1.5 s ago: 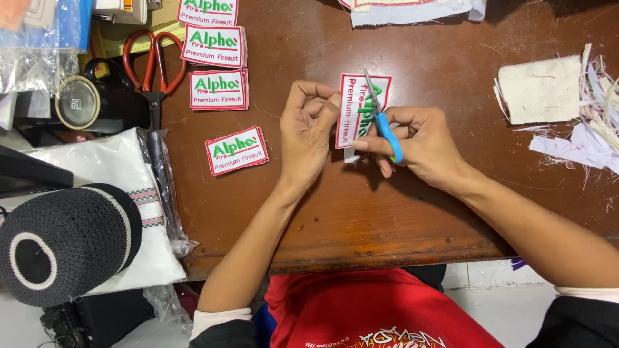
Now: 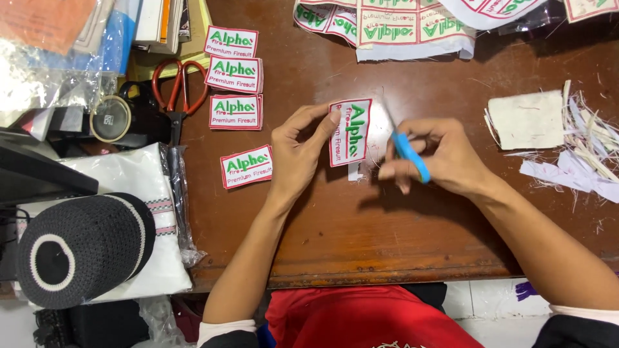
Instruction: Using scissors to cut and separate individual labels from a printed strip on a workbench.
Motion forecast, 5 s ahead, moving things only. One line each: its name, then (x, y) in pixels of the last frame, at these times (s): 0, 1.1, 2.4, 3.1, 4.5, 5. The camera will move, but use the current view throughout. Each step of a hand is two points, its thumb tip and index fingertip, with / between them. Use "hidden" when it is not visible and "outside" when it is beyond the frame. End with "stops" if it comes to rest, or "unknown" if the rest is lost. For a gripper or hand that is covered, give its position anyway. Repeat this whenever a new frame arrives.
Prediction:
blue-handled scissors: (400, 141) (383, 156) (373, 159) (378, 155) (405, 144) (398, 151)
embroidered Alpha label with red border: (350, 131) (341, 148) (340, 152) (346, 148) (372, 141) (371, 138)
left hand: (339, 114)/(339, 104) (340, 129)/(343, 117) (340, 122)/(346, 121) (343, 120)/(347, 115) (367, 139)/(370, 136) (373, 143)/(369, 137)
right hand: (380, 175)/(388, 161) (373, 189)/(383, 186) (362, 196)/(362, 180) (369, 191)/(370, 185) (381, 147)/(389, 138) (378, 148)/(386, 143)

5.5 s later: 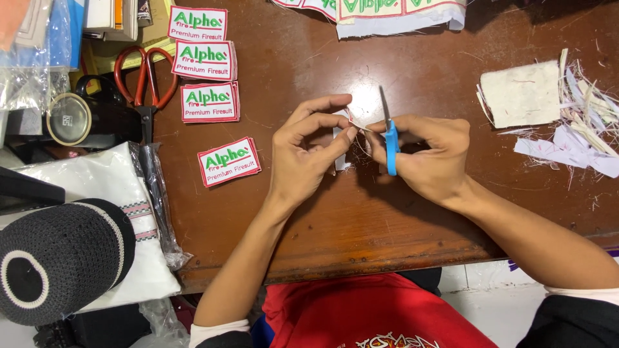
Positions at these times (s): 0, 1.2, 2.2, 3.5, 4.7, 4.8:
blue-handled scissors: (390, 131) (371, 144) (398, 108) (391, 123) (376, 150) (375, 147)
embroidered Alpha label with red border: (354, 126) (325, 128) (336, 130) (358, 137) (331, 125) (332, 125)
left hand: (353, 130)/(353, 125) (323, 118)/(324, 115) (332, 126)/(333, 127) (356, 141)/(353, 133) (324, 124)/(325, 125) (324, 124)/(327, 127)
right hand: (364, 135)/(373, 126) (364, 185)/(373, 178) (376, 146)/(374, 125) (364, 140)/(368, 133) (371, 194)/(392, 184) (371, 191)/(390, 181)

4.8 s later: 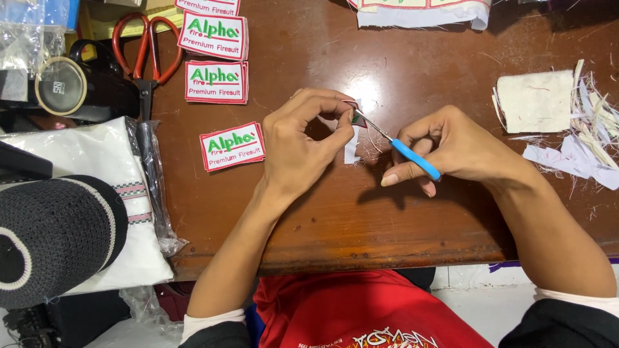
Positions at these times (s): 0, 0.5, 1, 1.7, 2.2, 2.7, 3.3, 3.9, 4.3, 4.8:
blue-handled scissors: (394, 143) (394, 141) (400, 142) (431, 91) (417, 103) (416, 109) (420, 105) (391, 146) stops
embroidered Alpha label with red border: (355, 116) (353, 115) (349, 110) (374, 119) (371, 147) (375, 137) (376, 134) (337, 125) (332, 122) (331, 121)
left hand: (346, 114)/(349, 118) (348, 114)/(347, 118) (343, 111)/(344, 111) (379, 138)/(363, 122) (376, 130)/(381, 116) (379, 126)/(385, 124) (380, 124)/(383, 113) (348, 106)/(352, 97) (345, 106)/(350, 98) (344, 109)/(349, 101)
right hand: (386, 188)/(406, 179) (385, 185)/(405, 177) (390, 186)/(406, 178) (400, 119)/(408, 112) (390, 133)/(392, 124) (389, 133)/(391, 126) (392, 130)/(391, 122) (383, 186)/(392, 181) (382, 184)/(393, 180) (382, 180)/(392, 179)

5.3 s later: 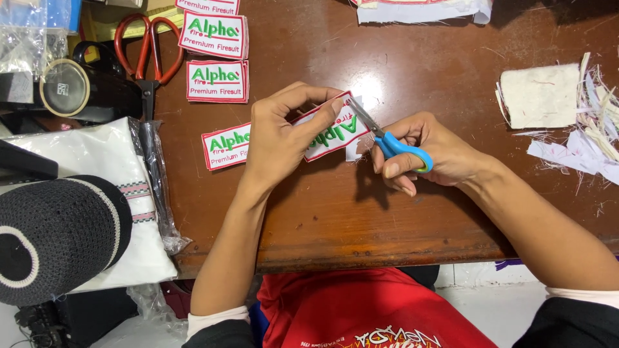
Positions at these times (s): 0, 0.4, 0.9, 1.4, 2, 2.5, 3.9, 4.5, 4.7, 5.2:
blue-handled scissors: (384, 139) (392, 128) (409, 109) (408, 115) (407, 112) (406, 122) (386, 141) stops
embroidered Alpha label with red border: (331, 128) (336, 129) (356, 141) (372, 131) (367, 134) (348, 130) (338, 121) (352, 113) (356, 112) (362, 115)
left hand: (341, 104)/(344, 97) (348, 104)/(349, 96) (372, 123)/(371, 99) (376, 122)/(380, 122) (374, 118)/(371, 117) (358, 113)/(354, 111) (347, 106)/(345, 108) (339, 103)/(339, 98) stops
right hand: (377, 177)/(378, 173) (381, 166)/(379, 162) (381, 131)/(384, 124) (382, 132)/(384, 126) (382, 132)/(382, 126) (383, 161)/(394, 148) (378, 180)/(390, 174) (378, 176)/(388, 176) stops

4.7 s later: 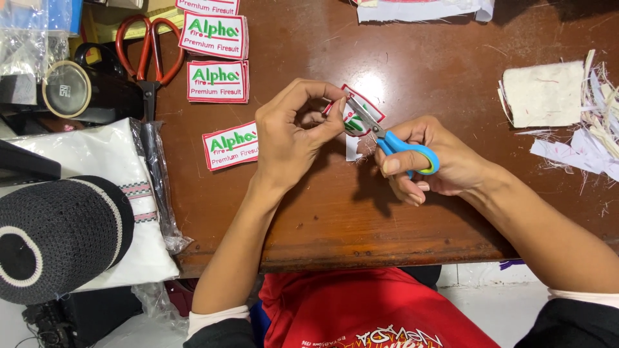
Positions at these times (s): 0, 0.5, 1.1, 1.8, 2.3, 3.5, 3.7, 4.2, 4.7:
blue-handled scissors: (385, 138) (385, 141) (387, 142) (424, 109) (400, 137) (387, 145) (388, 141) (387, 141) (393, 142)
embroidered Alpha label with red border: (355, 111) (361, 114) (360, 112) (385, 126) (376, 127) (367, 116) (367, 116) (365, 112) (364, 112)
left hand: (339, 103)/(339, 96) (340, 103)/(341, 96) (341, 102)/(340, 93) (369, 118)/(368, 110) (366, 118)/(365, 114) (348, 106)/(345, 103) (350, 108)/(347, 100) (344, 104)/(340, 100) (345, 112)/(343, 107)
right hand: (377, 170)/(386, 176) (379, 173)/(387, 178) (379, 179)/(387, 180) (390, 127)/(400, 125) (380, 145)/(384, 132) (375, 187)/(393, 180) (373, 180)/(385, 176) (374, 179)/(386, 175) (383, 184)/(407, 178)

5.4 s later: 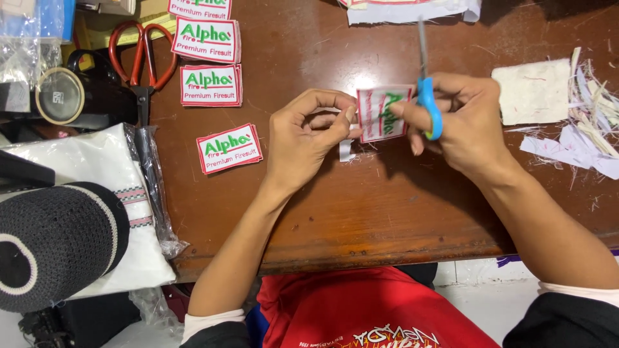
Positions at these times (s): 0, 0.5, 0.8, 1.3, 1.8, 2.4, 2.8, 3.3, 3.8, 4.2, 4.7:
blue-handled scissors: (425, 86) (437, 77) (410, 98) (407, 101) (412, 97) (411, 97) (417, 90) (413, 96) (383, 142) (380, 144) (377, 145)
embroidered Alpha label with red border: (385, 113) (394, 115) (375, 137) (374, 141) (375, 137) (372, 138) (369, 129) (359, 122) (330, 103) (329, 108) (325, 113)
left hand: (353, 115)/(354, 110) (365, 129)/(355, 99) (339, 104)/(353, 109) (342, 99)/(354, 112) (369, 125)/(363, 105) (365, 124)/(361, 100) (357, 125)/(350, 94) (364, 139)/(356, 104) (335, 102)/(333, 101) (332, 107)/(315, 132) (327, 114)/(308, 136)
right hand: (392, 108)/(397, 109) (403, 105)/(411, 104) (383, 129)/(398, 132) (383, 132)/(395, 132) (384, 126)/(399, 130) (386, 126)/(393, 124) (385, 117)/(388, 111) (380, 123)/(397, 127) (372, 185)/(383, 176) (371, 188)/(382, 178) (371, 187)/(378, 178)

